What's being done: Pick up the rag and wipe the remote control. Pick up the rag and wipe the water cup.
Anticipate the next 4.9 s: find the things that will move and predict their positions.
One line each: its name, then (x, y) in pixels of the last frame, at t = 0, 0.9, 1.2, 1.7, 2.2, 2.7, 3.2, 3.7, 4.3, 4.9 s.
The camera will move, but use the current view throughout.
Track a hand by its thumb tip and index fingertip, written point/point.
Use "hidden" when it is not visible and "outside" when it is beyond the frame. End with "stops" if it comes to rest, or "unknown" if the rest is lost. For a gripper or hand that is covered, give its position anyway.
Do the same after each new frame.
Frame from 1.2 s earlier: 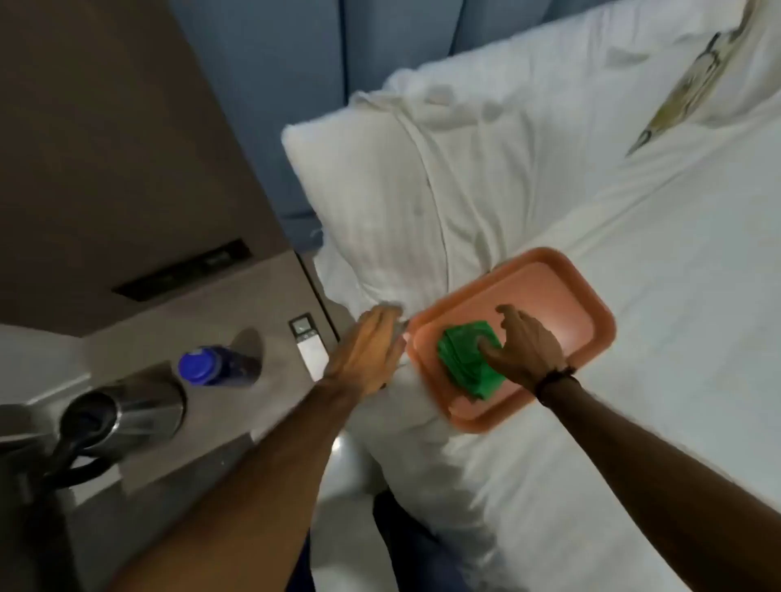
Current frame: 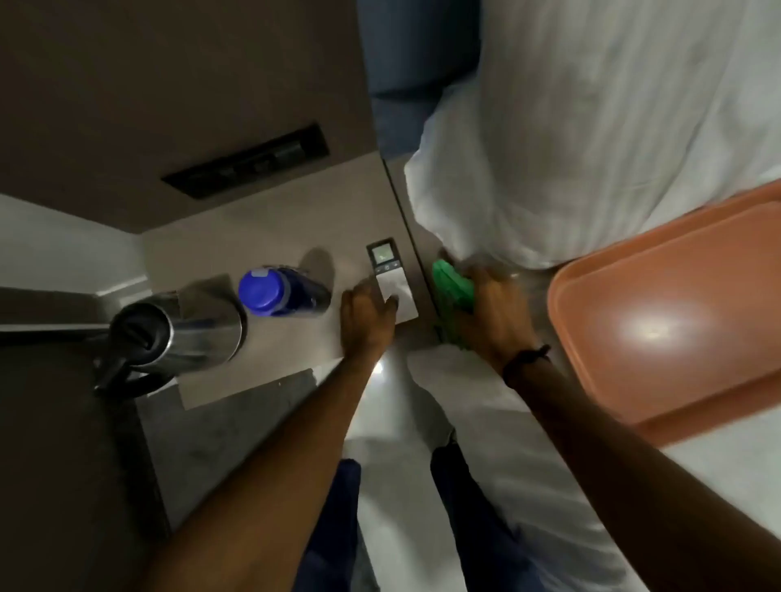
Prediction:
green rag: (451, 293) (441, 307) (386, 366) (379, 380) (382, 353) (455, 360) (455, 362) (412, 358) (331, 341) (342, 376)
white remote control: (392, 280) (394, 339) (364, 396) (355, 402) (367, 391) (378, 315) (384, 266) (386, 276) stops
blue water bottle: (283, 292) (283, 292) (283, 292) (283, 292) (283, 292) (283, 292) (283, 292) (283, 292) (292, 346) (281, 346)
left hand: (397, 298)/(377, 294) (410, 369)/(377, 341) (381, 421)/(353, 391) (371, 429)/(341, 398) (383, 417)/(356, 388) (392, 341)/(360, 324) (408, 287)/(366, 286) (325, 315)/(265, 289) (303, 311)/(297, 315) (287, 308)/(284, 320)
right hand: (454, 304)/(462, 267) (445, 327)/(445, 293) (398, 393)/(377, 370) (390, 404)/(369, 378) (392, 378)/(374, 350) (455, 368)/(458, 352) (453, 366)/(451, 349) (410, 358)/(424, 343) (342, 381)/(330, 337) (365, 412)/(341, 381)

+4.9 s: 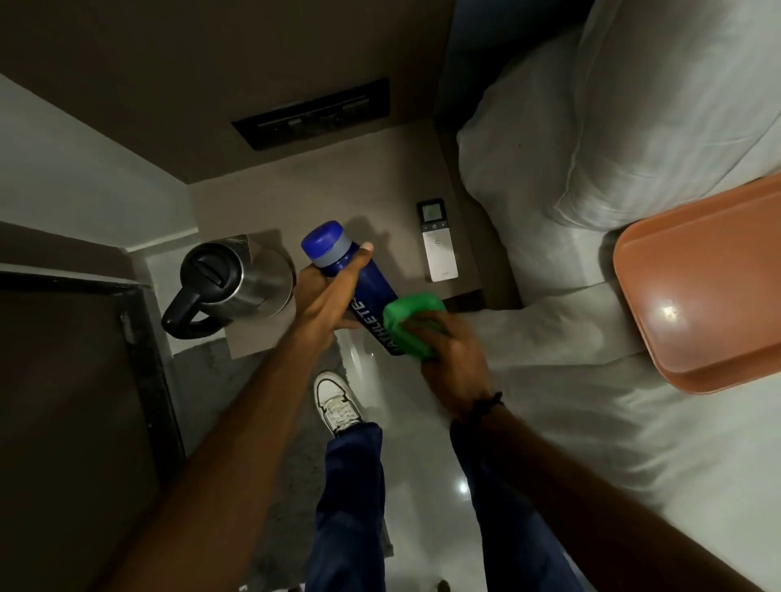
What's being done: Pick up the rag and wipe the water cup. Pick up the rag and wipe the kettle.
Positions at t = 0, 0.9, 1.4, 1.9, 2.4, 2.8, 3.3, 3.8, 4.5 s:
green rag: (411, 321) (399, 282) (431, 341) (415, 340) (275, 311) (253, 320) (258, 307) (268, 291) (353, 284)
blue water bottle: (358, 288) (351, 266) (349, 224) (360, 231) stops
left hand: (369, 251)/(357, 266) (363, 247)/(351, 254) (377, 225)/(335, 211) (380, 270)/(336, 225) (232, 260)/(223, 240) (230, 257)/(222, 242) (230, 259)/(220, 240) (233, 254)/(220, 236) (318, 267)/(317, 256)
right hand: (433, 355)/(412, 324) (398, 310)/(405, 273) (435, 340)/(439, 329) (415, 337)/(424, 329) (273, 310)/(279, 301) (251, 326)/(262, 313) (253, 317)/(267, 301) (261, 308)/(274, 285) (356, 282)/(348, 264)

